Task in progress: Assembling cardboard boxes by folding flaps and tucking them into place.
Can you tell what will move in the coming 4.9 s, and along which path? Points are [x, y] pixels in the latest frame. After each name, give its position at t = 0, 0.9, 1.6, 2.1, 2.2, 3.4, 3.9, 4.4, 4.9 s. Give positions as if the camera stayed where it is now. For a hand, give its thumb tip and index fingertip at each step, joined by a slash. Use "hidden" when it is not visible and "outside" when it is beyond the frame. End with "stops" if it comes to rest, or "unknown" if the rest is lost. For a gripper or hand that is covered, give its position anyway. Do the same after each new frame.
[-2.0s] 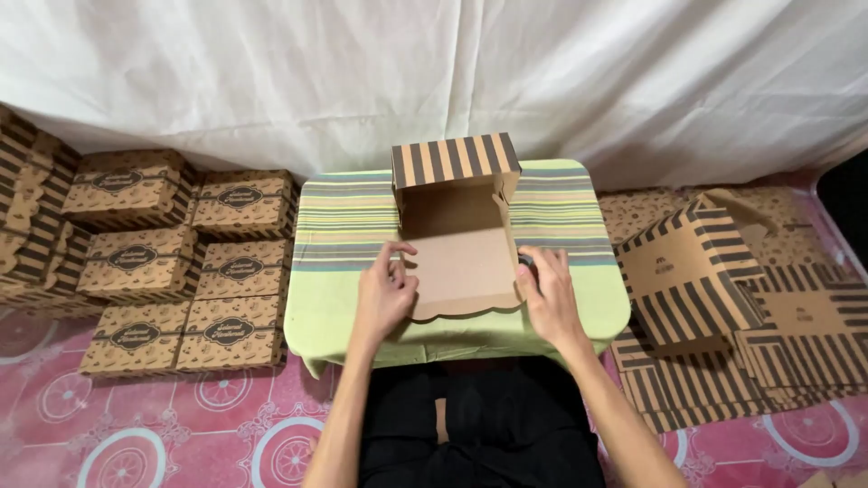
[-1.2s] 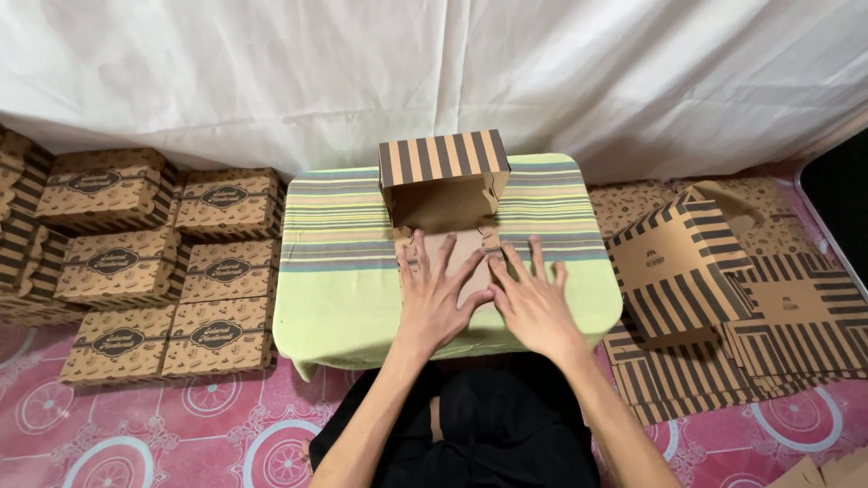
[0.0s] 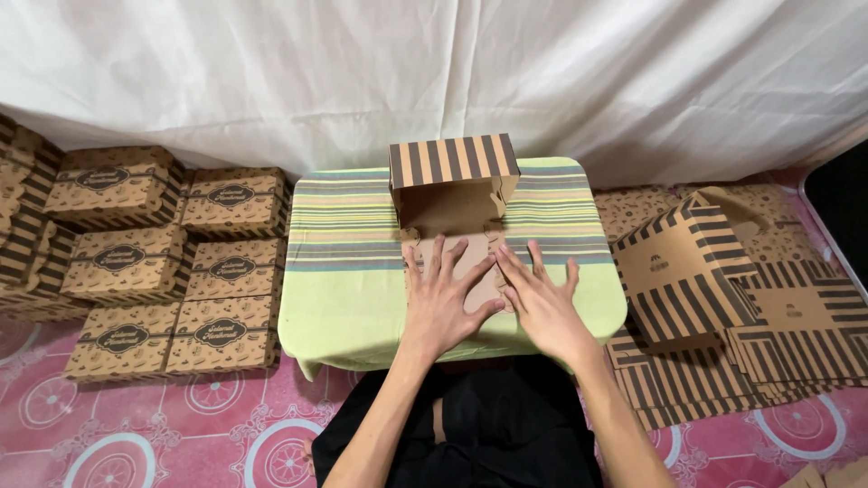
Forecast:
left hand: [506, 304]/[494, 262] [505, 300]/[488, 262] [496, 305]/[498, 289] [416, 321]/[422, 288] [416, 314]/[421, 281] [408, 280]/[407, 271] [407, 282]/[408, 268] stops
right hand: [507, 289]/[498, 251] [513, 279]/[489, 236] [509, 304]/[505, 306] [524, 293]/[519, 282] [518, 292]/[517, 280] [517, 263]/[515, 261] [409, 298]/[407, 287] stops

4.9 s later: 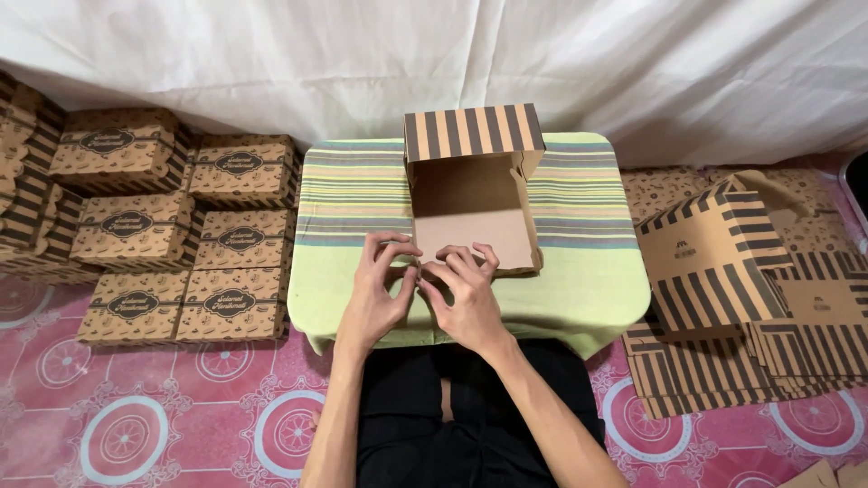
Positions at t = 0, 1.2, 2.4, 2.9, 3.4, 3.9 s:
left hand: [415, 272]/[423, 254] [422, 271]/[408, 239] stops

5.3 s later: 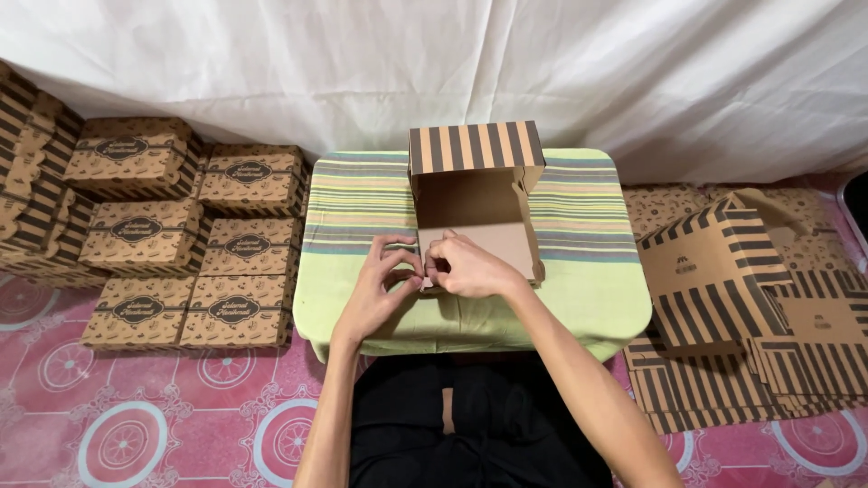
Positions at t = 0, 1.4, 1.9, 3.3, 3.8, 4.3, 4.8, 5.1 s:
left hand: [421, 278]/[422, 273] [460, 296]/[466, 294] [523, 296]/[529, 284] [521, 292]/[528, 286] [514, 292]/[522, 289] [513, 292]/[528, 276] stops
right hand: [438, 280]/[442, 284] [531, 281]/[521, 279] [524, 290]/[521, 280] [527, 280]/[524, 271] stops

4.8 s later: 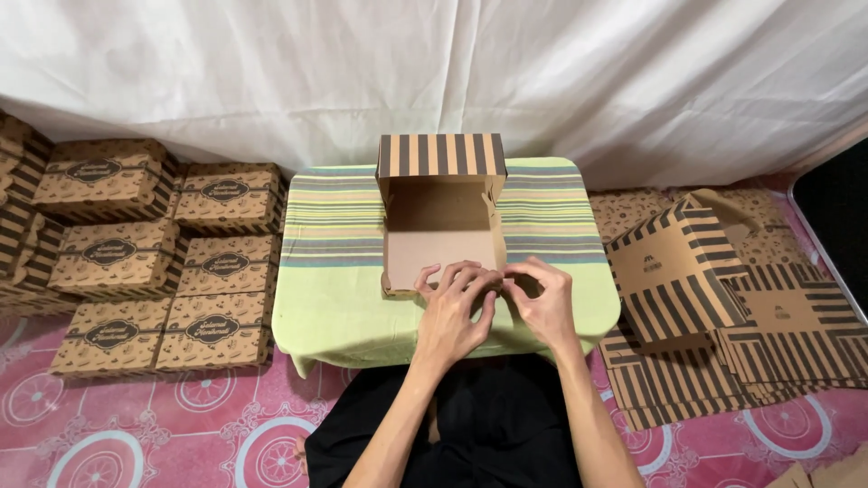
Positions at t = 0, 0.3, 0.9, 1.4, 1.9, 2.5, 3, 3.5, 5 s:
left hand: [494, 294]/[504, 278] [493, 294]/[502, 273] [499, 298]/[509, 277] [499, 298]/[511, 280] [496, 298]/[507, 284] [493, 295]/[502, 290] [493, 294]/[501, 284] [503, 288]/[511, 282] [495, 283]/[510, 243]

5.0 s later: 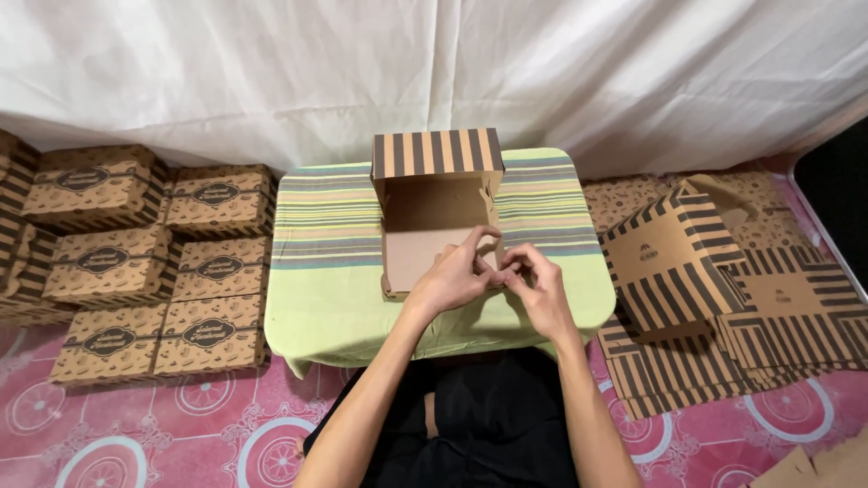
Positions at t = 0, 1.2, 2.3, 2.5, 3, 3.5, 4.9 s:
brown cardboard box with striped sides and patterned lid: [438, 214] [443, 213] [456, 191] [460, 198] [417, 184] [419, 197] [423, 208]
left hand: [485, 278]/[500, 237] [420, 308]/[414, 305] [358, 237]/[350, 218] [357, 237]/[341, 209] [376, 246]/[359, 219] [378, 251]/[363, 224] [373, 239]/[376, 223]
right hand: [500, 272]/[499, 267] [512, 263]/[513, 264] [540, 256]/[552, 217] [565, 205]/[556, 168] [495, 144]/[441, 100] [507, 157]/[468, 128] [478, 253]/[477, 221]

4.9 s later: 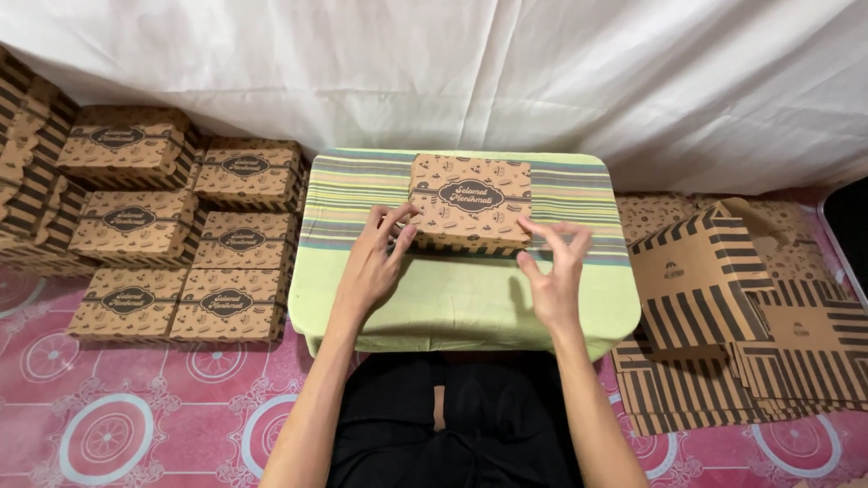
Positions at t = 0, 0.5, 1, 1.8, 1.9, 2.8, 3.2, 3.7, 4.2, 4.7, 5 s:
brown cardboard box with striped sides and patterned lid: [469, 202] [473, 204] [473, 204] [459, 219] [386, 210] [94, 300] [96, 290] [107, 282] stops
left hand: [416, 228]/[419, 212] [419, 227]/[425, 205] [406, 224]/[423, 206] [412, 257]/[404, 232] [344, 245]/[332, 223] [108, 300]/[53, 314] [111, 289]/[64, 304] [115, 324]/[62, 349] [224, 307]/[177, 329] [367, 227]/[347, 195] [370, 222]/[352, 195]

